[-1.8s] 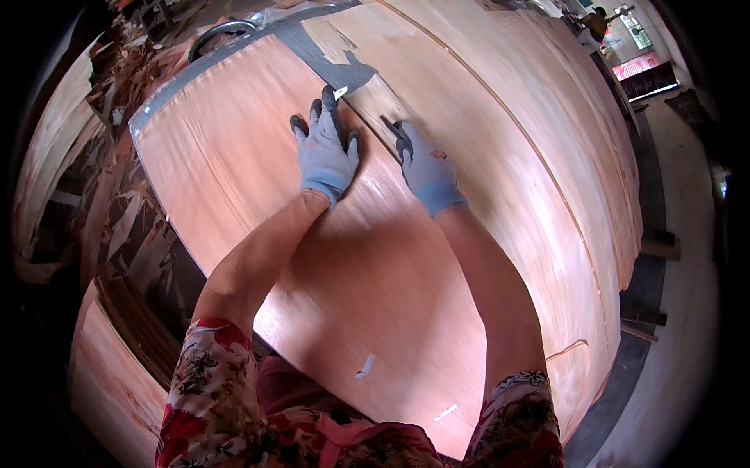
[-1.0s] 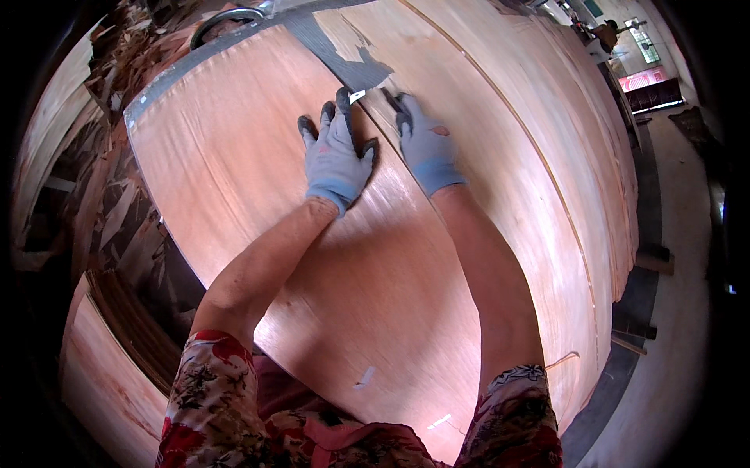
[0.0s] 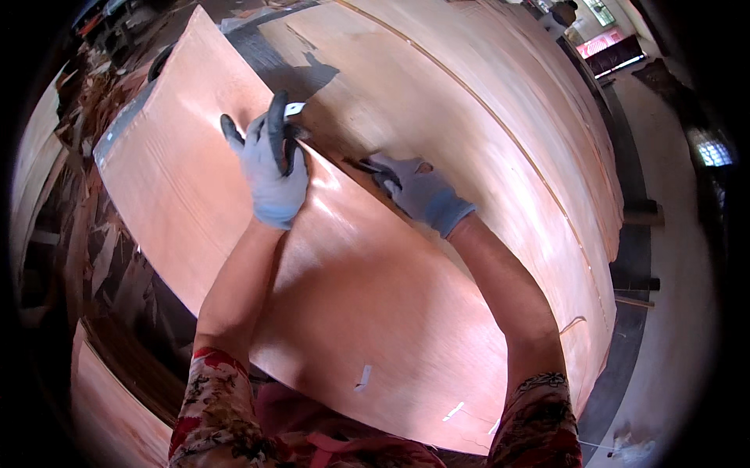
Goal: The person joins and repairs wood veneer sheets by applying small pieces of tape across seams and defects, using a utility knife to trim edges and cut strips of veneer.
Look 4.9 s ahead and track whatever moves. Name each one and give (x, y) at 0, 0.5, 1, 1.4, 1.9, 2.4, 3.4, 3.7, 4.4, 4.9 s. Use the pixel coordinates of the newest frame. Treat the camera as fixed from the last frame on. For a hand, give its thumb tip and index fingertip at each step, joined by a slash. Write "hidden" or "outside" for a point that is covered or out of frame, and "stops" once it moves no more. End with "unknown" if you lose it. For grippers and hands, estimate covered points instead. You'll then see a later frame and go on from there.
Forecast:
black utility knife: (366, 167) (369, 187) (379, 172) (341, 115) (359, 130) (326, 220) (367, 190) (416, 157) (389, 175) (346, 137)
large reddish veneer sheet: (328, 269) (320, 267) (323, 264) (321, 253) (318, 255) (306, 290) (316, 284) (320, 273) (291, 255) (318, 256)
small white tape piece: (294, 109) (292, 105) (318, 103) (309, 97) (301, 93) (226, 147) (237, 132) (251, 129) (330, 110) (305, 102)
left hand: (288, 145)/(285, 91) (294, 138)/(280, 91) (323, 143)/(301, 93) (329, 143)/(293, 91) (302, 135)/(289, 89) (268, 161)/(235, 143) (272, 151)/(259, 125) (294, 156)/(252, 129) (336, 150)/(315, 102) (332, 153)/(288, 95)
right hand: (384, 178)/(374, 160) (384, 191)/(368, 181) (397, 178)/(383, 162) (359, 136)/(356, 125) (371, 147)/(372, 137) (348, 231)/(352, 220) (381, 200)/(370, 185) (422, 181)/(420, 164) (391, 203)/(387, 184) (362, 157)/(360, 134)

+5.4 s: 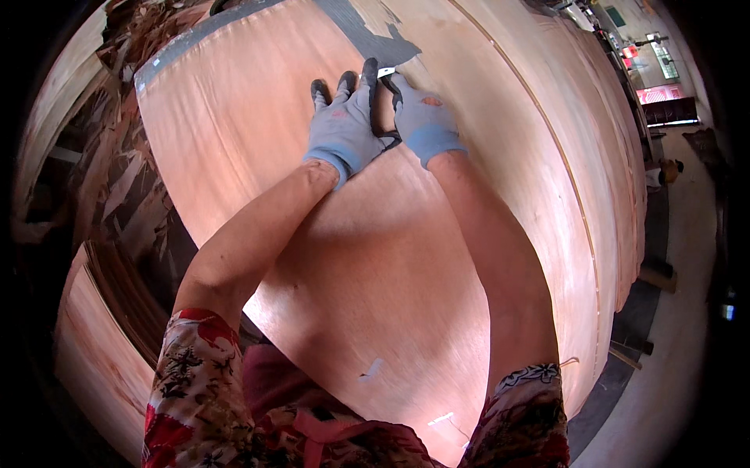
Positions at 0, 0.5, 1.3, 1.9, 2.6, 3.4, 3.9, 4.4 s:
black utility knife: (389, 84) (427, 143) (503, 294) (509, 327) hidden hidden (469, 355) (469, 355)
small white tape piece: (386, 73) (390, 75) hidden hidden (422, 126) (424, 124) (481, 257) hidden
left hand: (395, 130)/(368, 61) (401, 130)/(380, 64) (416, 162)/(421, 106) (388, 147)/(393, 97) (415, 168)/(414, 112) (413, 166)/(412, 108) (476, 257)/(465, 263) (475, 255)/(464, 265)
right hand: (403, 102)/(392, 83) (443, 170)/(432, 145) (512, 316)/(507, 296) (517, 350)/(516, 332) (492, 299)/(506, 286) (480, 287)/(495, 271) (475, 285)/(495, 263) (471, 283)/(486, 263)

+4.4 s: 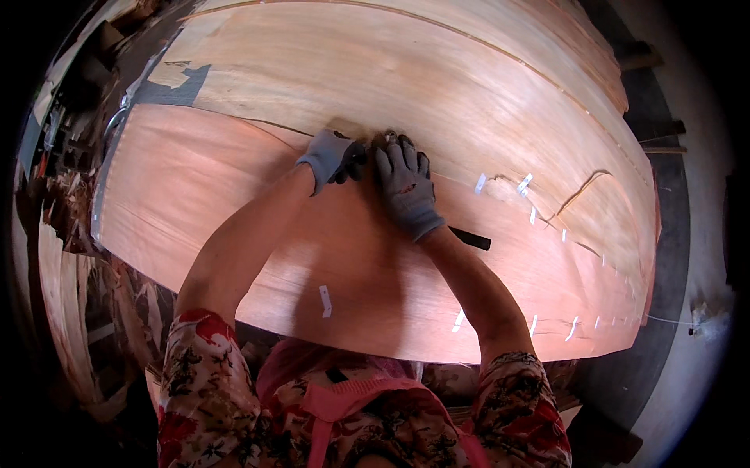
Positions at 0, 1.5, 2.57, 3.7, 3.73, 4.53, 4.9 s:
black utility knife: (470, 239) (470, 239) (470, 239) (470, 239) (470, 239) (470, 239) (525, 222)
small white tape piece: hidden (215, 117) (209, 101) hidden hidden hidden hidden
left hand: (364, 145)/(362, 161) (215, 129)/(218, 125) (226, 130)/(203, 99) (228, 99)/(228, 109) (228, 101)/(227, 111) (216, 150)/(207, 121) (203, 149)/(194, 121)
right hand: (377, 170)/(375, 143) (385, 174)/(371, 151) (294, 243)/(281, 225) (257, 127)/(251, 114) (256, 128)/(249, 115) (243, 141)/(245, 108) (407, 220)/(411, 208)

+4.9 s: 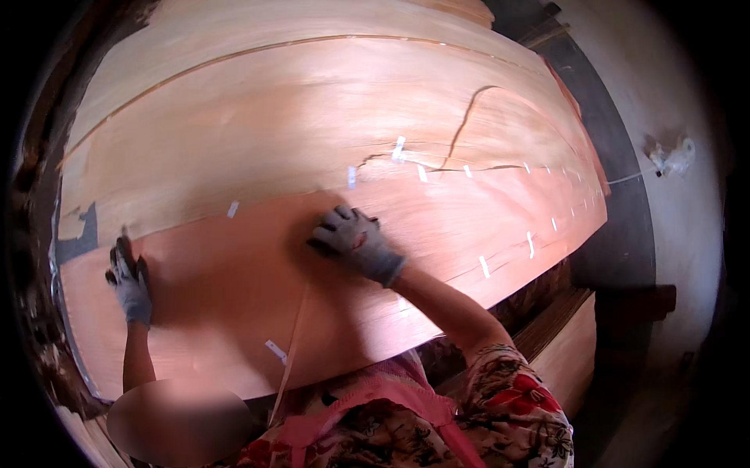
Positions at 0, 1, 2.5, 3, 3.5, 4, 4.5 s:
black utility knife: (416, 191) (507, 129) (58, 314) (66, 273) (88, 259) (82, 284) (65, 318)
long curled veneer strip: (471, 108) (489, 97) (97, 298) (63, 265) (74, 251) (70, 279) (47, 302)
left hand: (136, 262)/(118, 242) (271, 263)/(249, 232) (313, 467)/(303, 464) outside/(244, 463) (164, 433)/(162, 427) (67, 286)/(60, 265) (65, 305)/(66, 299)
right hand: (320, 247)/(318, 235) (475, 111)/(465, 104) (60, 299)/(58, 293) (64, 262)/(61, 255) (97, 256)/(85, 243) (91, 279)/(85, 268) (76, 323)/(71, 303)

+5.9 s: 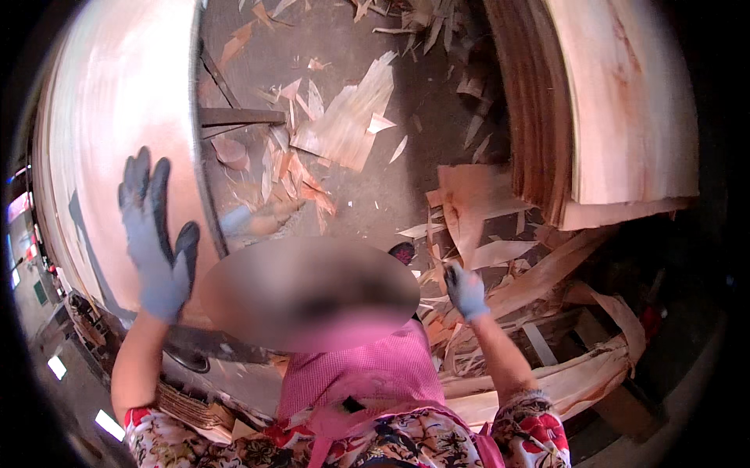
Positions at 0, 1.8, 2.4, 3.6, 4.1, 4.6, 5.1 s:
black utility knife: hidden (378, 180) hidden (139, 293) (127, 299) (109, 311) (106, 299)
pale jagged veneer offcut: (349, 119) (366, 126) (406, 193) (127, 266) (122, 282) (75, 286) (74, 260)
right hand: (447, 276)/(450, 269) (369, 172)/(372, 178) (461, 211)/(472, 222) (145, 300)/(143, 295) (135, 306)/(123, 287) (113, 311)/(100, 303) (109, 300)/(100, 290)

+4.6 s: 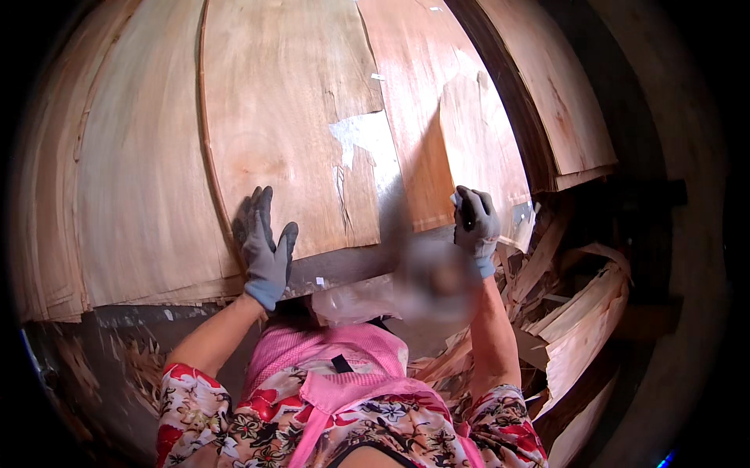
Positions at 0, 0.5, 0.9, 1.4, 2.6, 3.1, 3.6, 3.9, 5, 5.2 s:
black utility knife: (459, 204) (346, 254) (327, 244) (433, 198) (322, 240) (440, 228) (426, 243) (444, 242) (357, 92) (353, 85)
pale jagged veneer offcut: (469, 158) (393, 162) (395, 171) (418, 156) (391, 165) (389, 179) (384, 186) (383, 181) (382, 170) (382, 170)
left hand: (295, 227)/(271, 188) (318, 157)/(317, 162) (299, 146)/(295, 125) (302, 162)/(299, 129) (303, 160)/(301, 127) (313, 172)/(314, 132) (315, 189)/(331, 162) (313, 187)/(326, 160) (339, 89)/(344, 56) (337, 87)/(344, 55)
right hand: (459, 205)/(461, 191) (356, 251)/(352, 234) (342, 244)/(339, 228) (439, 191)/(441, 174) (329, 242)/(331, 223) (439, 229)/(444, 211) (433, 246)/(435, 229) (449, 239)/(452, 218) (355, 106)/(359, 101) (351, 97)/(358, 88)

